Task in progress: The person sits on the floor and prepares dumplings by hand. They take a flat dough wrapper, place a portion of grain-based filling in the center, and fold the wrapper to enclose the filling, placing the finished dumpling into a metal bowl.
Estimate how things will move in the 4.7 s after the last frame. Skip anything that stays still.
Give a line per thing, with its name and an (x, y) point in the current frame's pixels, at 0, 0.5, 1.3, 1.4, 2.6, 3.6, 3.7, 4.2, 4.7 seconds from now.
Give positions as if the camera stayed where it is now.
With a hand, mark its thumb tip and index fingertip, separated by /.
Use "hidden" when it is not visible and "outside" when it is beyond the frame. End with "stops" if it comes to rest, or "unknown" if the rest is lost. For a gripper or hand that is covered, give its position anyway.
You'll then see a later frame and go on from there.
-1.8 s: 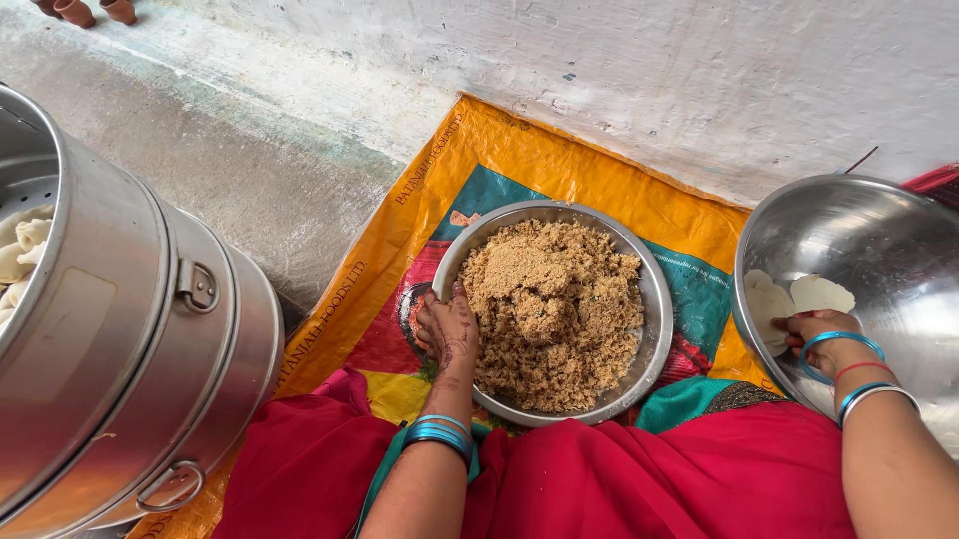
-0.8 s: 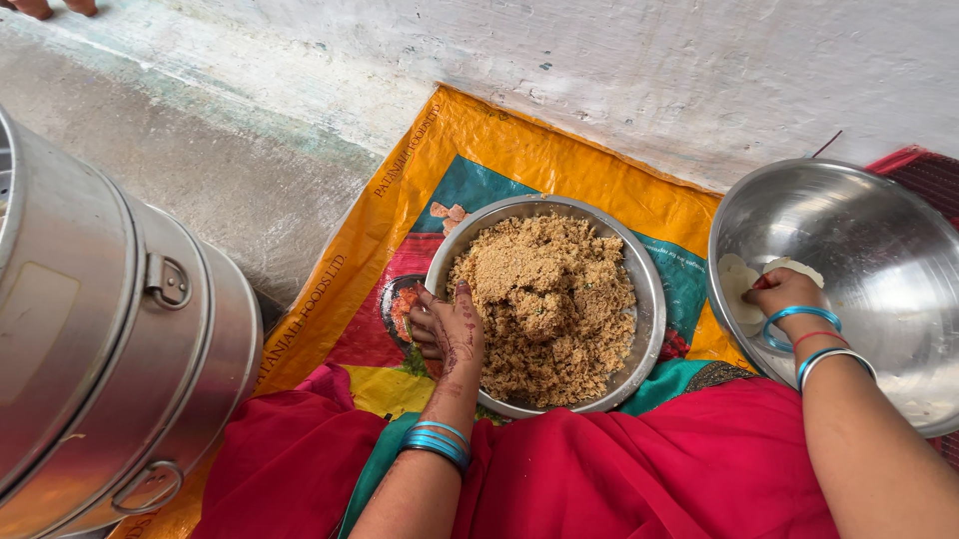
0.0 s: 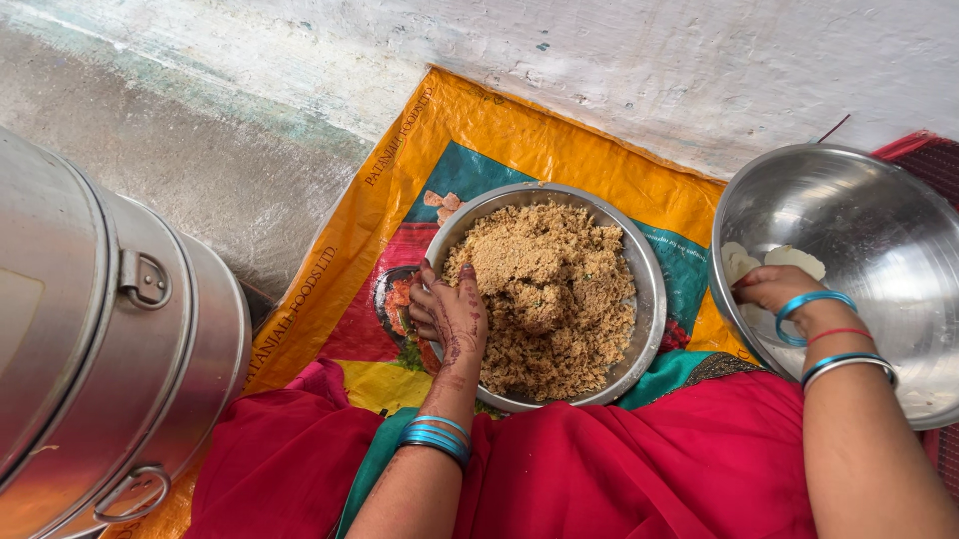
round dough wrapper: (743, 273) (494, 281) (515, 303) (532, 311) (522, 301) (521, 303) (521, 302) (524, 308) (526, 313)
portion of grain filling: hidden hidden (569, 282) (540, 304) (522, 302) (523, 306) (522, 305) (526, 310) (526, 317)
left hand: (468, 267)/(421, 261) (463, 252)/(498, 258) (498, 284)/(511, 284) (507, 291)/(526, 292) (509, 289)/(521, 281) (524, 294)/(528, 278) (521, 293)/(525, 279) (527, 303)/(535, 285) (529, 311)/(536, 292)
right hand: (731, 290)/(730, 284) (568, 291)/(557, 268) (567, 295)/(564, 276) (548, 313)/(539, 293) (549, 327)/(563, 304) (570, 297)/(577, 277) (564, 303)/(565, 285) (556, 309)/(556, 300) (559, 309)/(559, 301)

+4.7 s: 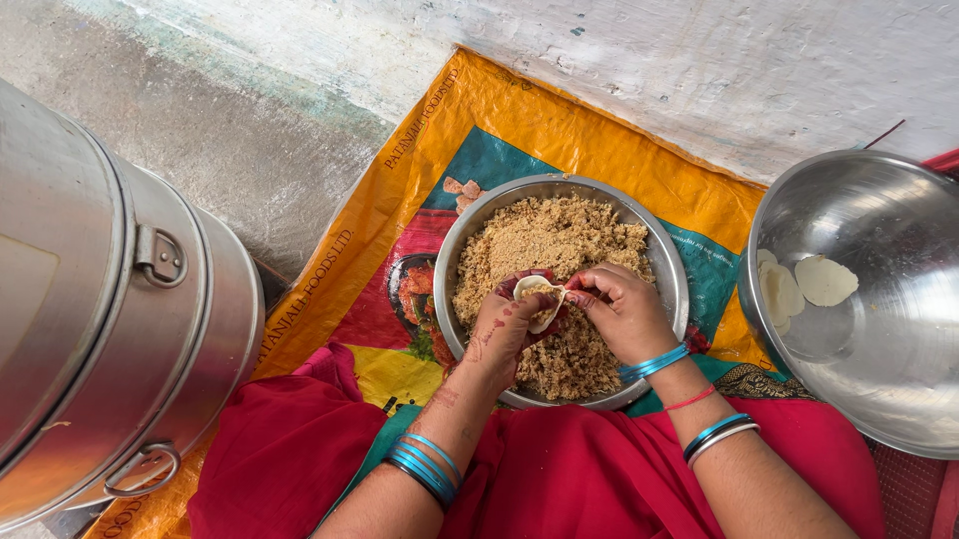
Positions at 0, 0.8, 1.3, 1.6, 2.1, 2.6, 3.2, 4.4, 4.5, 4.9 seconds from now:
round dough wrapper: (538, 299) (539, 304) (543, 303) (546, 310) (548, 309) (547, 308) (570, 301) (740, 231) (860, 234) (856, 303)
left hand: (542, 298)/(549, 279) (541, 302)/(545, 272) (537, 299)/(541, 269) (543, 304)/(558, 278) (546, 303)/(560, 282) (541, 313)/(559, 284) (579, 320)/(579, 301) (583, 311)/(571, 283) stops
right hand: (572, 297)/(573, 288) (566, 306)/(570, 292) (568, 311)/(573, 297) (572, 316)/(568, 302) (569, 321)/(569, 304) (564, 325)/(559, 307) (582, 307)/(583, 293) (792, 224)/(784, 221) (899, 216)/(884, 218) (859, 275)/(851, 281)

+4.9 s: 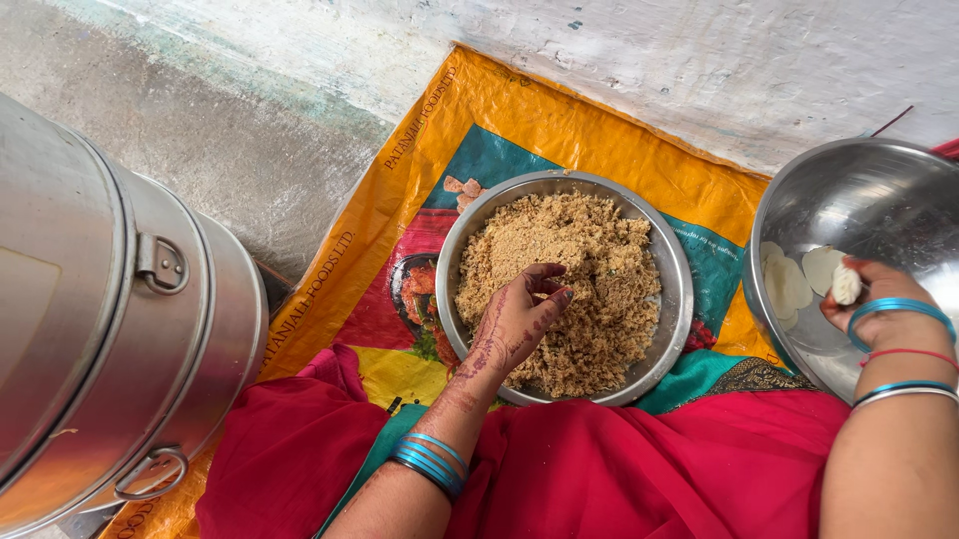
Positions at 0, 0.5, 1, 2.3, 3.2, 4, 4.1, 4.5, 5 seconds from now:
round dough wrapper: (845, 283) hidden hidden (776, 294) stops
round dough wrapper: (790, 281) (790, 281) hidden (572, 303) (522, 299) (526, 287) (529, 288) (523, 287) (538, 301)
large steel mixing bowl: (871, 292) (871, 292) (868, 290) (840, 271) stops
left hand: (567, 294)/(560, 272) (562, 291)/(558, 267) (548, 275)/(544, 256) (569, 277)/(569, 267) (528, 306)/(513, 258) (534, 284)/(520, 247) (540, 300)/(516, 250) (506, 272)/(520, 267) (532, 280)/(535, 271)
right hand: (848, 256)/(840, 262) (786, 276)/(808, 267) (745, 244)/(760, 240) (597, 287)/(584, 269) (576, 329)/(575, 323) (555, 379)/(553, 370) (574, 328)/(568, 300) (566, 301)/(556, 286) (591, 279)/(594, 261)

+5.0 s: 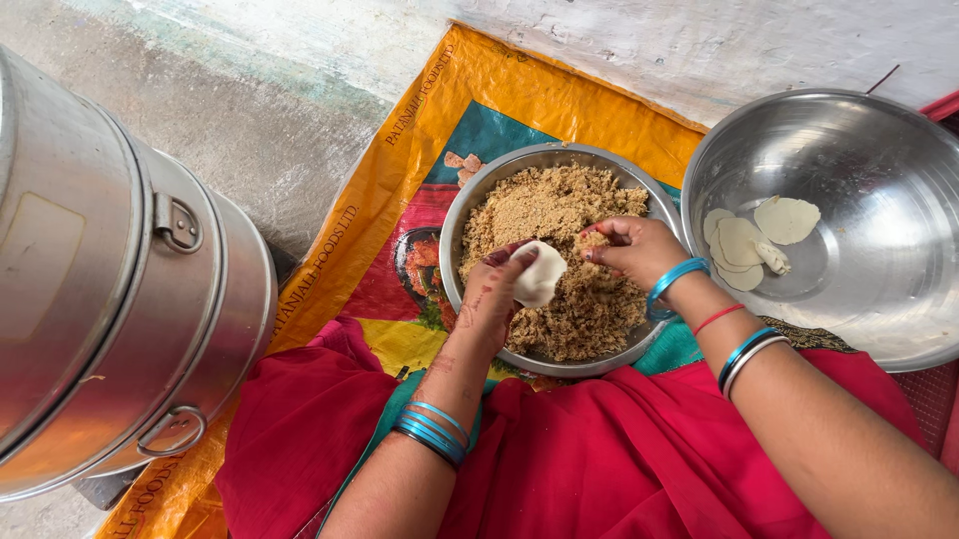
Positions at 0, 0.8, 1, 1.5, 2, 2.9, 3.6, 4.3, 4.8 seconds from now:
portion of grain filling: (593, 243) (593, 247) (551, 273) (547, 282) (543, 278) (532, 278) stops
left hand: (530, 255)/(533, 247) (510, 259)/(517, 248) (513, 268)/(530, 263) (529, 271)/(543, 267) (525, 269)/(537, 262) (531, 272)/(538, 256) (513, 263)/(528, 243) (534, 275)/(539, 243) (529, 276)/(543, 245)
right hand: (588, 254)/(591, 237) (582, 260)/(588, 242) (545, 284)/(543, 262) (556, 278)/(550, 262) (566, 269)/(562, 257) (563, 272)/(559, 262) (559, 280)/(554, 260) (557, 278)/(554, 263) (556, 284)/(557, 268)

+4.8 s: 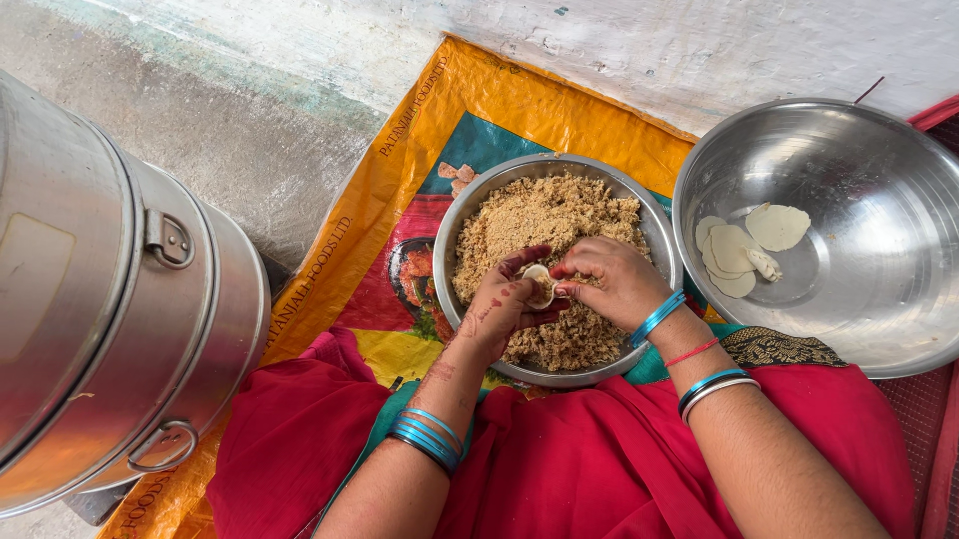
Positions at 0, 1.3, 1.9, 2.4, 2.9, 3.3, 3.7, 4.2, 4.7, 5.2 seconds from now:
round dough wrapper: (536, 284) (542, 284) (537, 281) (549, 273) (550, 275) (547, 276) (777, 221) (775, 262) (800, 278) (800, 278)
left hand: (533, 282)/(546, 251) (533, 287)/(553, 256) (528, 281)/(554, 262) (568, 290)/(570, 270) (562, 292)/(560, 251) (567, 294)/(553, 277) (563, 283)/(549, 253) (556, 290)/(546, 260) (541, 295)/(536, 270) (530, 288)/(529, 271)
right hand: (561, 290)/(561, 274) (561, 291)/(564, 277) (556, 296)/(554, 281) (562, 276)/(563, 268) (555, 282)/(565, 269) (556, 277)/(565, 266) (781, 191)/(777, 194) (763, 286)/(773, 259) (763, 237)/(786, 222) (764, 235)/(782, 224)

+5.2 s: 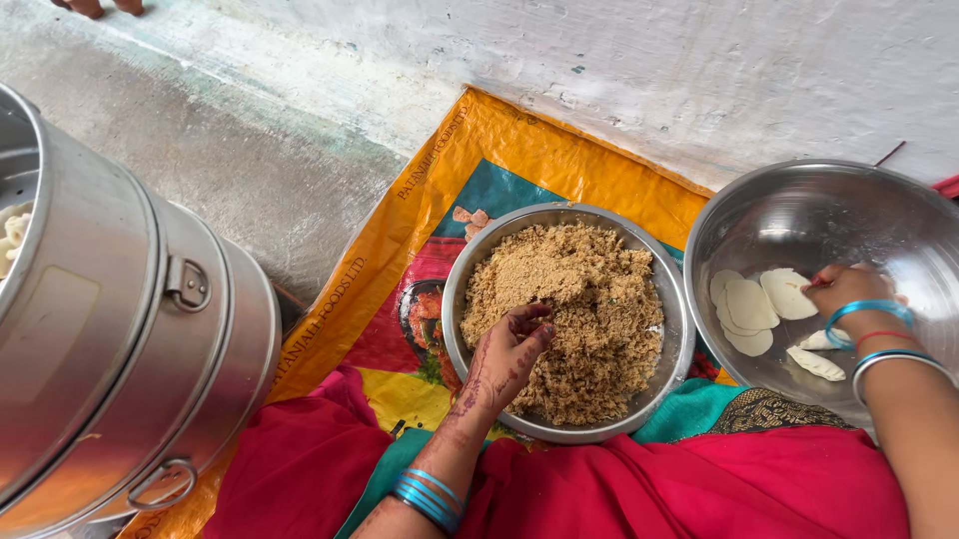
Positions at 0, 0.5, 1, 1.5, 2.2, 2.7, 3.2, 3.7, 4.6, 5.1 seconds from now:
round dough wrapper: (788, 292) (527, 327) (525, 329) (541, 341) stops
portion of grain filling: hidden hidden (587, 274) (552, 329) (545, 317) (547, 320) (547, 330) (547, 325) (551, 323) hidden
left hand: (546, 330)/(547, 312) (497, 288)/(536, 295) (506, 300)/(525, 295) (523, 304)/(546, 308) (542, 311)/(551, 297) (555, 326)/(559, 302) (539, 313)/(555, 298) (546, 322)/(557, 293) (547, 331)/(550, 285) (522, 304)/(547, 292)
right hand: (790, 285)/(809, 275) (585, 311)/(576, 285) (578, 283)/(580, 263) (563, 343)/(551, 312) (594, 327)/(587, 304) (577, 320)/(571, 307) (580, 319)/(576, 305) (573, 331)/(575, 316) (574, 336)/(576, 315) (570, 329)/(569, 310)

